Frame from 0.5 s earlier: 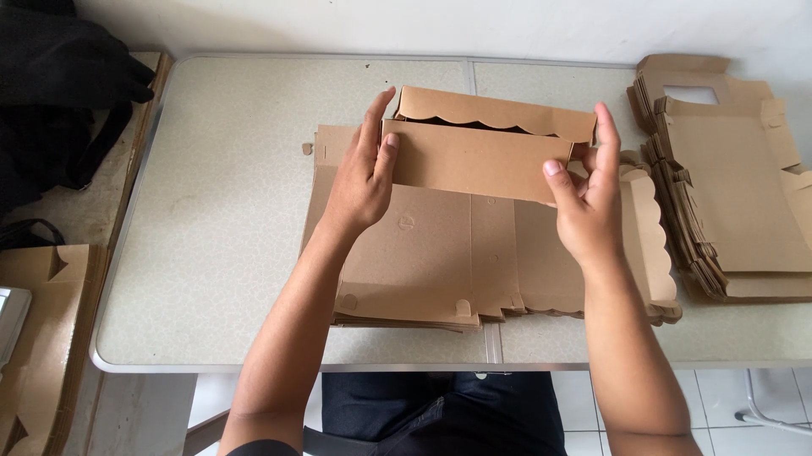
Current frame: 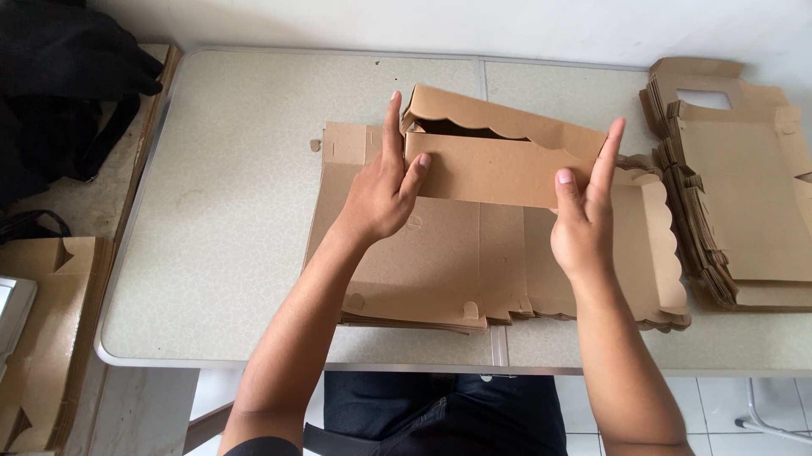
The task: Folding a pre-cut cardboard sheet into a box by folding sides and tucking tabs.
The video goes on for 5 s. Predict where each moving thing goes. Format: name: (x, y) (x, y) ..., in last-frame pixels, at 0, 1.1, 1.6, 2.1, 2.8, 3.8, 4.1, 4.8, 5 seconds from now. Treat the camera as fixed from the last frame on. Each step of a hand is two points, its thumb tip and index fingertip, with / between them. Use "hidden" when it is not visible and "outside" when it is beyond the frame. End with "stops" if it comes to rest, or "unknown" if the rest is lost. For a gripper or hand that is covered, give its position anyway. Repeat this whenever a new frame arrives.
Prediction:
brown cardboard box: (501, 152) (500, 181) (449, 163) (471, 169) (457, 167) (417, 153) (442, 159) (405, 153) (395, 124)
left hand: (424, 156)/(397, 93) (405, 145)/(434, 108) (393, 208)/(363, 148) (416, 221)/(382, 143) (394, 190)/(368, 136) (362, 174)/(332, 143) (383, 179)/(354, 150) (334, 166)/(315, 131) (313, 170)/(286, 155)
right hand: (572, 178)/(618, 134) (595, 188)/(587, 169) (539, 201)/(541, 153) (536, 200)/(555, 161) (531, 189)/(542, 152) (447, 220)/(451, 204) (426, 243)/(423, 240) (459, 224)/(479, 163) (433, 204)/(463, 157)

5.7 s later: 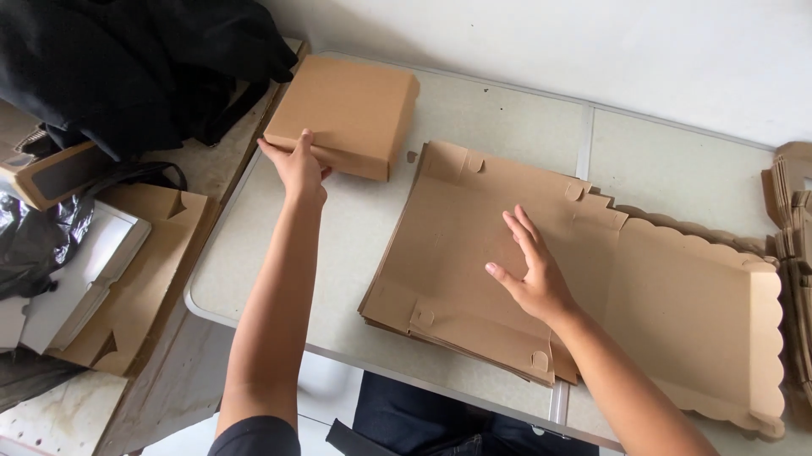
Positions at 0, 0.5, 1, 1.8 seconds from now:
brown cardboard box: (343, 114) (343, 93) (343, 64) (341, 64)
left hand: (305, 132)/(264, 136) (387, 138)/(320, 104) (382, 108)/(330, 77) (394, 107)/(321, 79)

